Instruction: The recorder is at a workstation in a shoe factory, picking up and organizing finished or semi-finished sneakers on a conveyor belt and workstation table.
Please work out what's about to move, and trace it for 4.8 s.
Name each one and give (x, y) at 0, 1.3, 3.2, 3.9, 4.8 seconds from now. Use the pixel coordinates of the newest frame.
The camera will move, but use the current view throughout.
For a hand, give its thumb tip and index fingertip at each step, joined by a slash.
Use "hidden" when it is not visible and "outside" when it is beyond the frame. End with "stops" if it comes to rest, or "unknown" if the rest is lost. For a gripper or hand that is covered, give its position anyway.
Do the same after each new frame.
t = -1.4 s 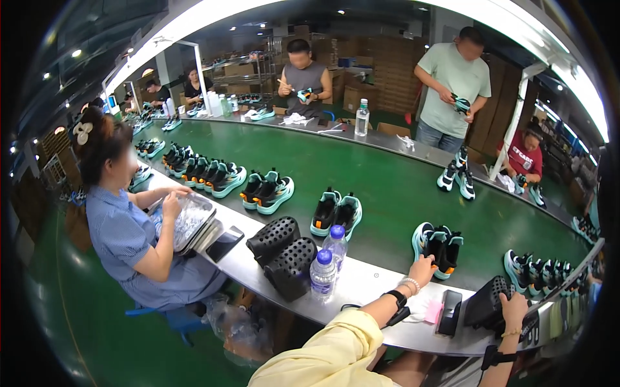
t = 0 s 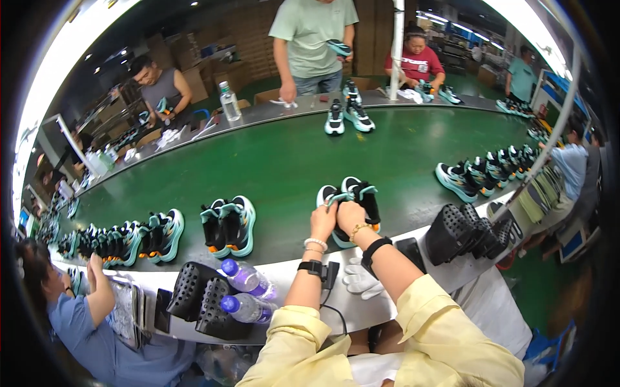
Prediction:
pair of black and mint sneakers: (349, 208) (338, 215) (315, 222) (319, 231) (294, 223)
black perforated shoe insert: hidden hidden (472, 218) (338, 219) hidden
left hand: (335, 200)/(330, 211) (322, 204)/(322, 195) (326, 204)/(320, 192) (340, 237)/(333, 225) (337, 238)/(327, 229)
right hand: (339, 207)/(343, 212) (337, 241)/(339, 233) (478, 234)/(490, 223) (347, 226)/(357, 215) (325, 214)/(325, 210)

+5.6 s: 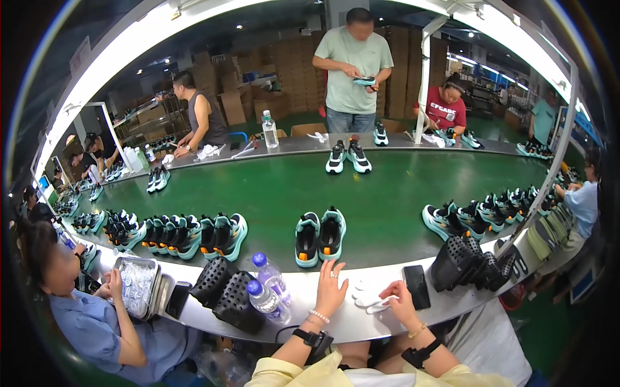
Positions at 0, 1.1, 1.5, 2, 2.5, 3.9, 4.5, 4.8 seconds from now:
right hand: (391, 298)/(387, 290) (402, 307)/(398, 309) stops

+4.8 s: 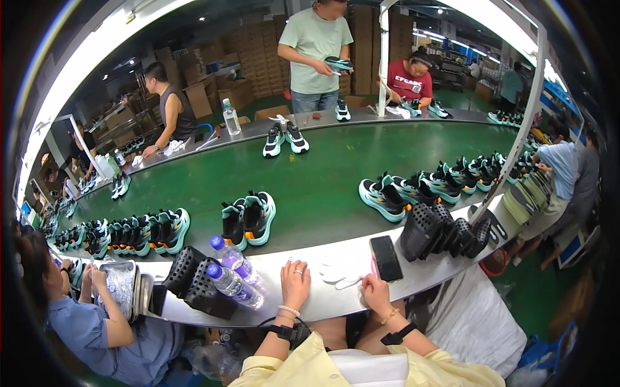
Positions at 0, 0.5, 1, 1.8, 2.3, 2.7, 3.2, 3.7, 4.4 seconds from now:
pair of black and mint sneakers: (387, 195) (387, 195) (391, 193) (396, 188) (367, 204) (347, 208) (325, 207) (320, 209) (311, 211)
black perforated shoe insert: hidden hidden hidden hidden hidden (428, 216) (429, 219) (316, 211) hidden
left hand: (307, 271)/(305, 265) (309, 269)/(307, 258) (384, 217)/(384, 201) (409, 208)/(409, 197) (358, 226)/(349, 211) (335, 232)/(326, 216) (333, 232)/(325, 225) (310, 198)/(305, 206) (307, 205)/(303, 205)
right hand: (370, 283)/(365, 284) (368, 282)/(364, 282) (364, 283)/(361, 282) (366, 285)/(362, 283) (364, 283)/(361, 280) (430, 213)/(443, 211) (425, 230)/(444, 231) (321, 213)/(335, 216) (309, 210)/(314, 215)

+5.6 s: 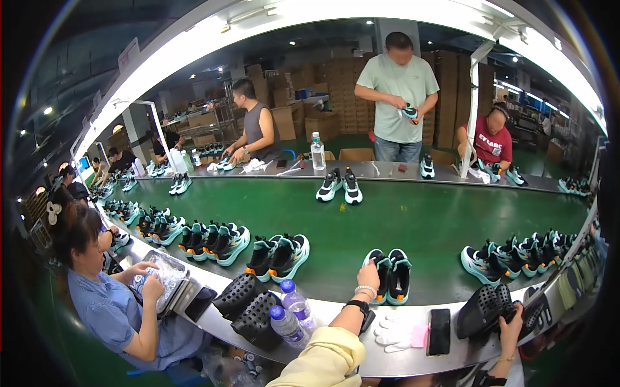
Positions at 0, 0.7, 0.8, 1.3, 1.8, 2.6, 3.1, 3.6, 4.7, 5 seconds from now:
pair of black and mint sneakers: (387, 276) (379, 274) (384, 272) (373, 272) (373, 272) (377, 269) (357, 273) stops
pair of black and mint sneakers: (486, 262) (486, 262) (486, 262) (486, 262) (486, 262) (486, 262) (486, 262) (457, 265) (434, 262) (408, 268)
black perforated shoe insert: (505, 304) (441, 280) (420, 282) hidden hidden hidden hidden hidden hidden hidden
left hand: (373, 266)/(371, 262) (368, 265)/(362, 247) (384, 280)/(386, 265) (378, 299)/(380, 288) (380, 295)/(379, 287) (370, 288)/(371, 276) (448, 287)/(454, 273) (485, 277)/(485, 256) (456, 272)/(439, 262) (430, 278)/(413, 273)
right hand: (503, 319)/(515, 305) (441, 296)/(455, 284) (420, 292)/(433, 283) (386, 271)/(386, 273) (381, 271)/(383, 270) (400, 311)/(405, 300) (466, 349)/(466, 346) (461, 353)/(460, 349) (461, 349)/(461, 345) (487, 333)/(491, 329)

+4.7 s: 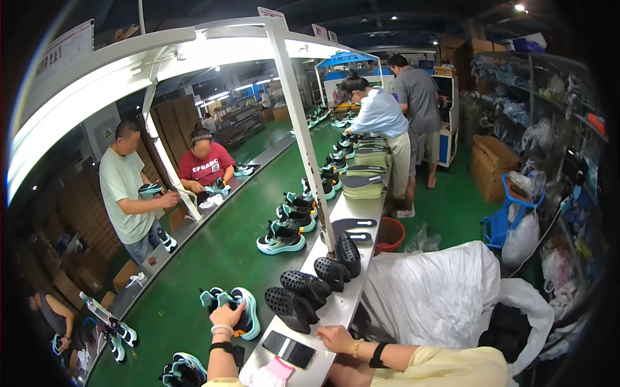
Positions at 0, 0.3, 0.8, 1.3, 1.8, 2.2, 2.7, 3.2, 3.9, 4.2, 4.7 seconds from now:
pair of black and mint sneakers: (231, 310) (220, 337) (216, 344) (214, 348) (216, 348) (221, 346) (219, 345) (216, 349) (216, 358) (209, 360) (206, 362)
black perforated shoe insert: hidden hidden (281, 303) (216, 336) hidden hidden hidden hidden hidden hidden hidden
black perforated shoe insert: hidden hidden hidden hidden hidden hidden hidden (296, 286) (301, 285) (290, 280) (216, 356)
left hand: (245, 304)/(229, 310) (233, 331)/(223, 338) (242, 345)/(230, 344) (198, 355)/(179, 354) (191, 345)/(197, 346) (194, 345)/(202, 353) (198, 348)/(200, 349) (207, 356)/(190, 353) (209, 364)/(194, 362) (199, 362)/(179, 356) (230, 365)/(225, 362)
right hand: (323, 334)/(320, 333) (311, 320)/(307, 316) (281, 309)/(298, 295) (224, 342)/(241, 324) (199, 351)/(204, 349) (204, 353)/(209, 355) (202, 361)/(208, 359) (296, 271)/(301, 259) (309, 297)/(312, 277) (302, 289)/(308, 270) (221, 360)/(224, 346)

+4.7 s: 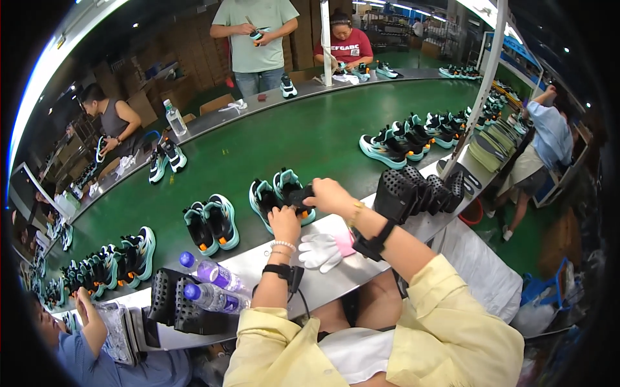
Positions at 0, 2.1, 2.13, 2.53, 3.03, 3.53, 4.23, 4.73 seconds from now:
pair of black and mint sneakers: (281, 199) (195, 229) stops
pair of black and mint sneakers: (386, 148) (258, 211) (261, 209) (259, 212) (244, 213) stops
pair of black and mint sneakers: (411, 138) (411, 138) (411, 138) (411, 138) (411, 138) (397, 128) (387, 145) (347, 185)
left hand: (300, 215)/(296, 210) (268, 195)/(269, 197) (270, 193)/(270, 196) (274, 200)/(273, 199) (284, 175)/(283, 176) (393, 164)/(394, 146) (354, 187)/(346, 179) (311, 208)/(305, 196)
right hand: (307, 202)/(317, 191) (326, 235)/(324, 230) (336, 239)/(332, 235) (384, 239)/(380, 243) (397, 230)/(396, 235) (395, 234)/(395, 236) (395, 232)/(395, 234) (398, 188)/(415, 186)

